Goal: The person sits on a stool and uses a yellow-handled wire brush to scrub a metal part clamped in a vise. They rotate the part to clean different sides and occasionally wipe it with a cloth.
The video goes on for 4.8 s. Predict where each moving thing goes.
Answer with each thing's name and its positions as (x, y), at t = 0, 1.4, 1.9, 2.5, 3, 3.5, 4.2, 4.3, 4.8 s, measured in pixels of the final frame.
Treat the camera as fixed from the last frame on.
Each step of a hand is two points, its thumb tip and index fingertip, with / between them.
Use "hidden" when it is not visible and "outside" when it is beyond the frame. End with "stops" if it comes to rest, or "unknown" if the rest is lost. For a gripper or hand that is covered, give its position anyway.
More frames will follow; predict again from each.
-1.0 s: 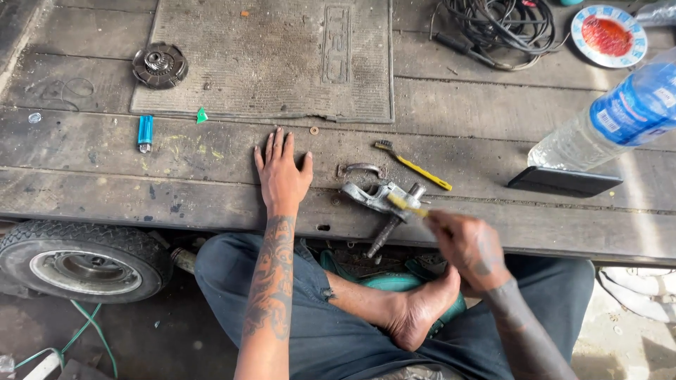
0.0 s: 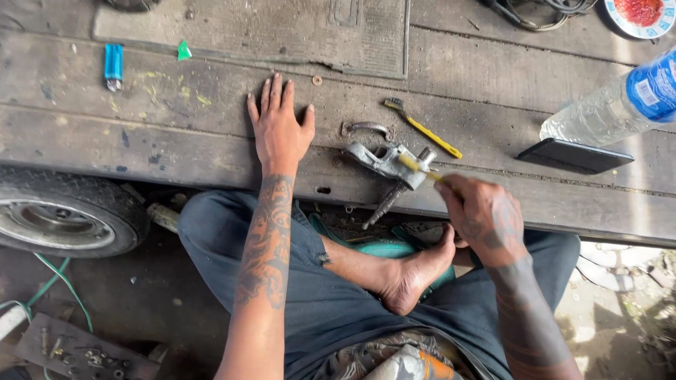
yellow-handled wire brush: (428, 173) (504, 202) (505, 192) (463, 194) (527, 167) (433, 188) (408, 176) (416, 178) (418, 175)
left hand: (310, 107)/(290, 82) (311, 108)/(289, 82) (358, 150)/(361, 120) (391, 183)/(402, 143) (394, 187)/(392, 147) (381, 187)/(377, 154) (378, 189)/(372, 158) stops
right hand: (437, 189)/(440, 188) (512, 217)/(514, 221) (512, 213)/(507, 199) (469, 214)/(469, 204) (522, 189)/(527, 184) (436, 205)/(441, 194) (431, 194)/(421, 193) (434, 197)/(429, 196) (435, 198)/(428, 193)

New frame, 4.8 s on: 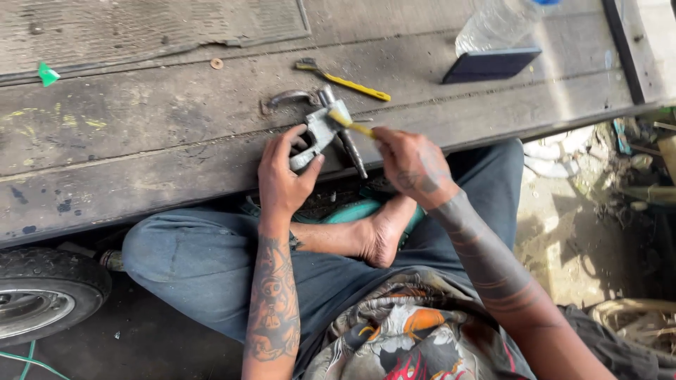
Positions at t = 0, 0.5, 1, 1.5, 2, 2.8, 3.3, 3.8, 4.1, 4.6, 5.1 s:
yellow-handled wire brush: (357, 128) (361, 128) (351, 133) (342, 122) (347, 144) (340, 136) (352, 128) (357, 129) (354, 134) (359, 132) (385, 82)
right hand: (380, 146)/(373, 143) (378, 149)/(370, 137) (362, 149)/(364, 149) (355, 142)/(357, 143) (364, 155)/(361, 150) (363, 159)/(342, 121) (372, 166)/(348, 131) (375, 163)/(354, 131) (370, 163)/(349, 132) (378, 166)/(356, 133) (399, 101)/(391, 81)

